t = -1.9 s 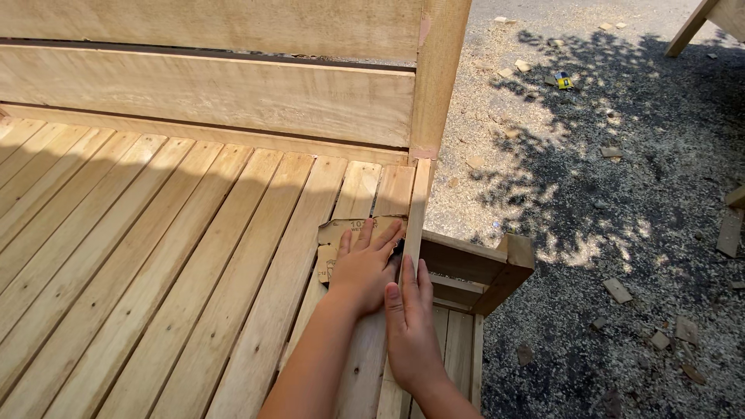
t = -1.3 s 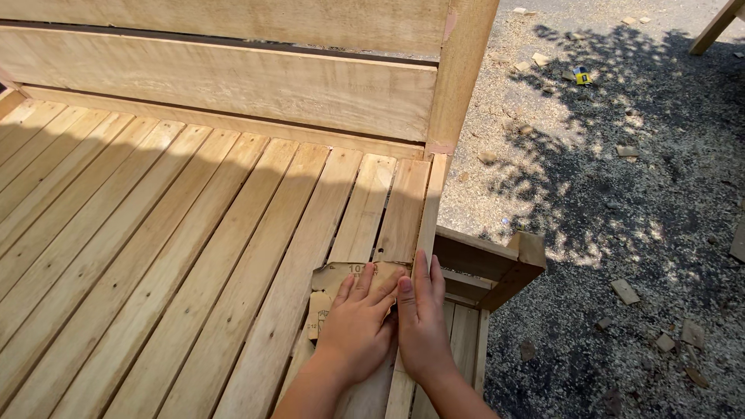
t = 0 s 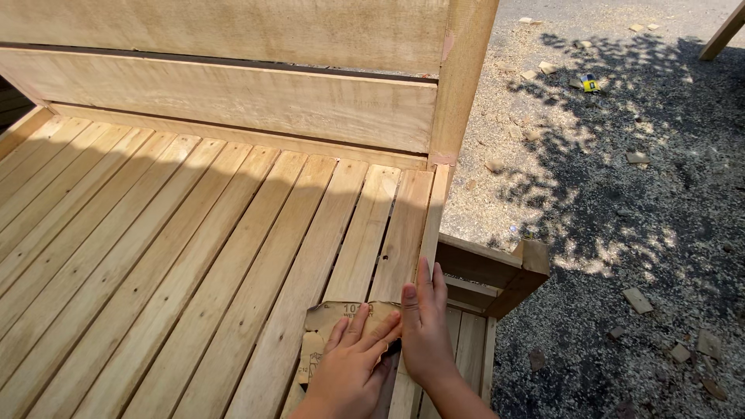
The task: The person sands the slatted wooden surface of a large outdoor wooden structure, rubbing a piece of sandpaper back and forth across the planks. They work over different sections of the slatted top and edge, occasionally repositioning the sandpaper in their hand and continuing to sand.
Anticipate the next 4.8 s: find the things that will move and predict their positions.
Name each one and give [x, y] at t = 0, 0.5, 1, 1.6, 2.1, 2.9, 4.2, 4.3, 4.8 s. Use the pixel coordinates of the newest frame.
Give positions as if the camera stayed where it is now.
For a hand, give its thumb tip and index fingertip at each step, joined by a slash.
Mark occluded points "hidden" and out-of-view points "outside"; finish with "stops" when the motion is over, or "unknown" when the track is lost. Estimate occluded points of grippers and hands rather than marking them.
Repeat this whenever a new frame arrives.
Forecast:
tan-backed worn sandpaper sheet: [348, 343] [367, 293] [386, 222] [359, 326] [362, 350] [391, 277] [384, 308] [413, 247] [382, 311]
left hand: [390, 359]/[402, 317] [403, 314]/[410, 278] [423, 226]/[424, 200] [396, 344]/[404, 312] [347, 353]/[350, 349] [318, 304]/[303, 276] [311, 295]/[294, 266] stops
right hand: [411, 284]/[424, 261] [409, 282]/[424, 256] [409, 292]/[423, 269] [409, 274]/[427, 249] [369, 362]/[363, 293] [353, 321]/[355, 276] [334, 334]/[342, 280] [373, 266]/[386, 232] [334, 335]/[336, 286]

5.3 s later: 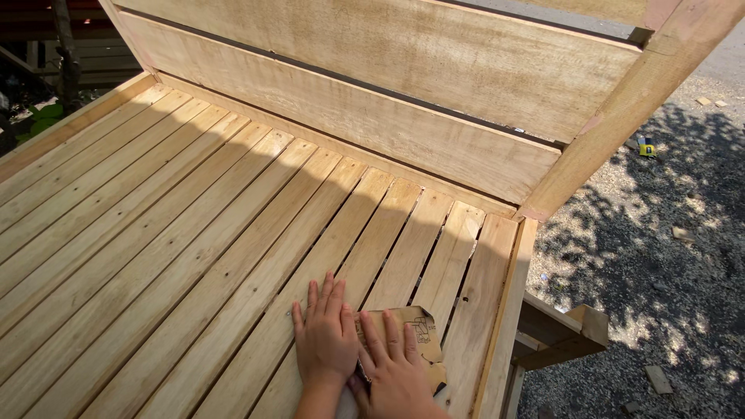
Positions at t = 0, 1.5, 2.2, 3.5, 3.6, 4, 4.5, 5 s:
tan-backed worn sandpaper sheet: [399, 347] [433, 277] [421, 298] [431, 298] [410, 325] [408, 324] [375, 390] outside
left hand: [346, 304]/[337, 279] [340, 303]/[336, 284] [306, 390]/[295, 355] [307, 385]/[293, 348] stops
right hand: [353, 363]/[357, 318] [385, 285]/[399, 252] [373, 305]/[384, 270] [376, 298]/[393, 263] [355, 329]/[373, 290] [354, 332]/[372, 290] [319, 412]/[334, 355] outside/[302, 384]

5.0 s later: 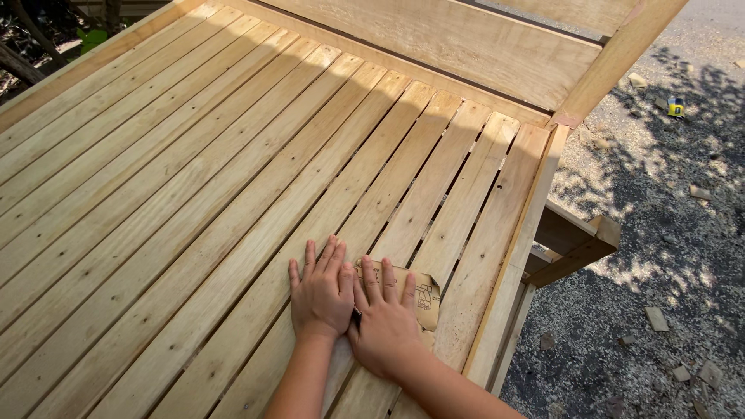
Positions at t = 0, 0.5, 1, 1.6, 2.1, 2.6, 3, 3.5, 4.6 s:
tan-backed worn sandpaper sheet: [396, 296] [411, 267] [461, 218] [443, 209] [429, 198] [408, 210] [337, 332] [341, 305] [395, 177]
left hand: [348, 264]/[339, 241] [347, 264]/[339, 243] [342, 267]/[336, 246] [339, 268]/[335, 247] [328, 265]/[326, 249] [303, 303]/[293, 285] [274, 318]/[256, 296] [285, 307]/[260, 289] [288, 303]/[277, 296]
right hand: [339, 309]/[349, 262] [361, 272]/[377, 235] [412, 206]/[437, 181] [396, 214]/[409, 184] [412, 223]/[388, 212] [407, 238]/[377, 227] [339, 397]/[303, 371] [332, 351]/[318, 332] [403, 188]/[388, 174]

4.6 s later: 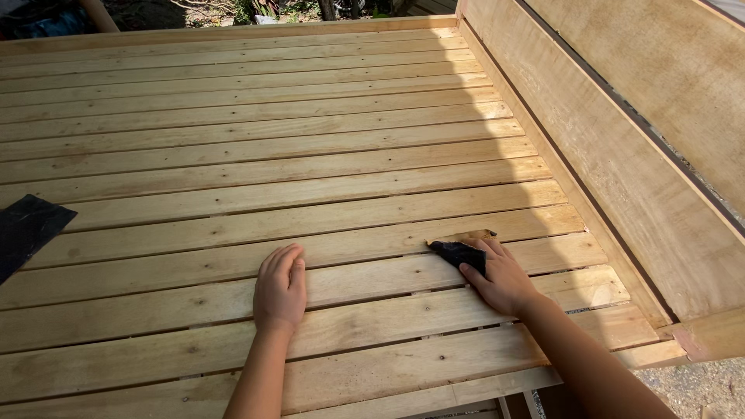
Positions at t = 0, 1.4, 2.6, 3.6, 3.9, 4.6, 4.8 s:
tan-backed worn sandpaper sheet: [466, 250] [407, 286] [390, 318] [347, 339] [439, 324] [455, 322] [366, 333]
left hand: [299, 258]/[300, 248] [319, 264]/[310, 252] [273, 291]/[256, 273] [277, 294]/[272, 273] [274, 293]/[271, 275] [266, 292]/[264, 277] [268, 291]/[266, 278]
right hand: [463, 264]/[464, 243] [371, 297]/[364, 259] [378, 368]/[349, 358] [329, 381]/[309, 369] [428, 353]/[408, 341] [445, 355]/[418, 344] [344, 377]/[329, 364]

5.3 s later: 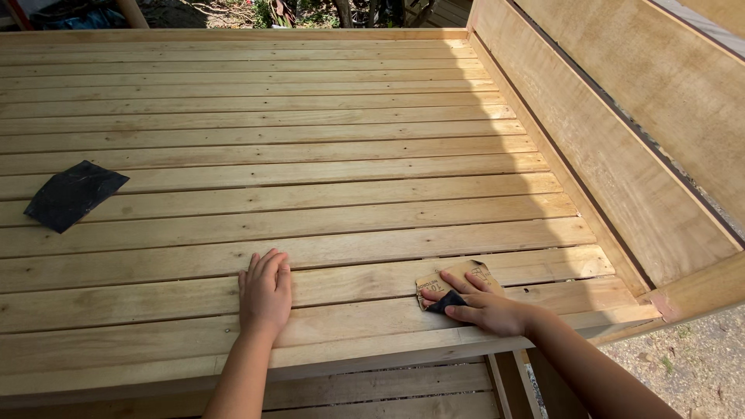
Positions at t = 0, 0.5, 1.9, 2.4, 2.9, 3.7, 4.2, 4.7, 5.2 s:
tan-backed worn sandpaper sheet: [458, 290] [338, 295] [296, 296] [397, 284] [330, 295] [305, 304] [390, 298] [393, 300] [291, 332]
left hand: [286, 261]/[286, 251] [284, 261]/[287, 251] [239, 281]/[239, 270] [247, 282]/[245, 270] [246, 277]/[243, 268] [252, 276]/[246, 265] [255, 277]/[251, 269] [251, 274]/[251, 271] [240, 273]/[249, 272]
right hand: [446, 311]/[422, 305] [321, 325]/[307, 315] [266, 324]/[275, 311] [383, 299]/[383, 286] [317, 320]/[324, 309] [277, 340]/[284, 333] [377, 332]/[363, 328] [375, 327]/[359, 317] [264, 386]/[250, 372]

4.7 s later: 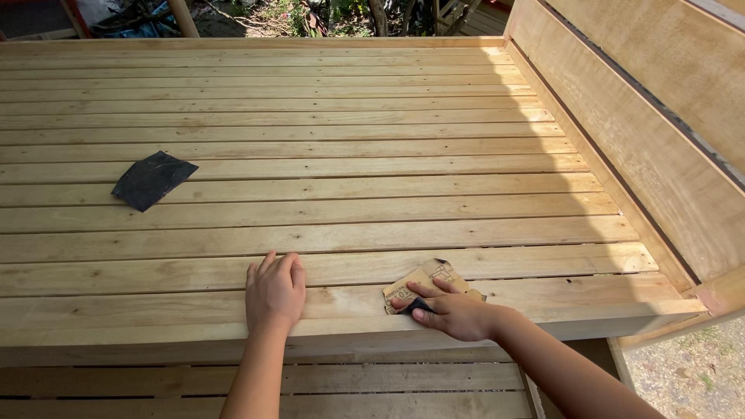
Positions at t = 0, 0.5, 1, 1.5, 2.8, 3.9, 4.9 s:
tan-backed worn sandpaper sheet: [431, 291] [335, 315] [340, 313] [443, 307] [416, 318] [337, 320] [444, 314]
left hand: [297, 261]/[295, 259] [288, 258]/[294, 259] [283, 260]/[292, 258] [313, 293]/[316, 290] [289, 281]/[279, 270] [282, 284]/[279, 274] [278, 284]/[271, 266]
right hand: [414, 315]/[396, 306] [312, 362]/[296, 350] [294, 340]/[316, 318] [427, 325]/[434, 306] [398, 333]/[375, 313] [312, 334]/[304, 318] [423, 322]/[415, 308]

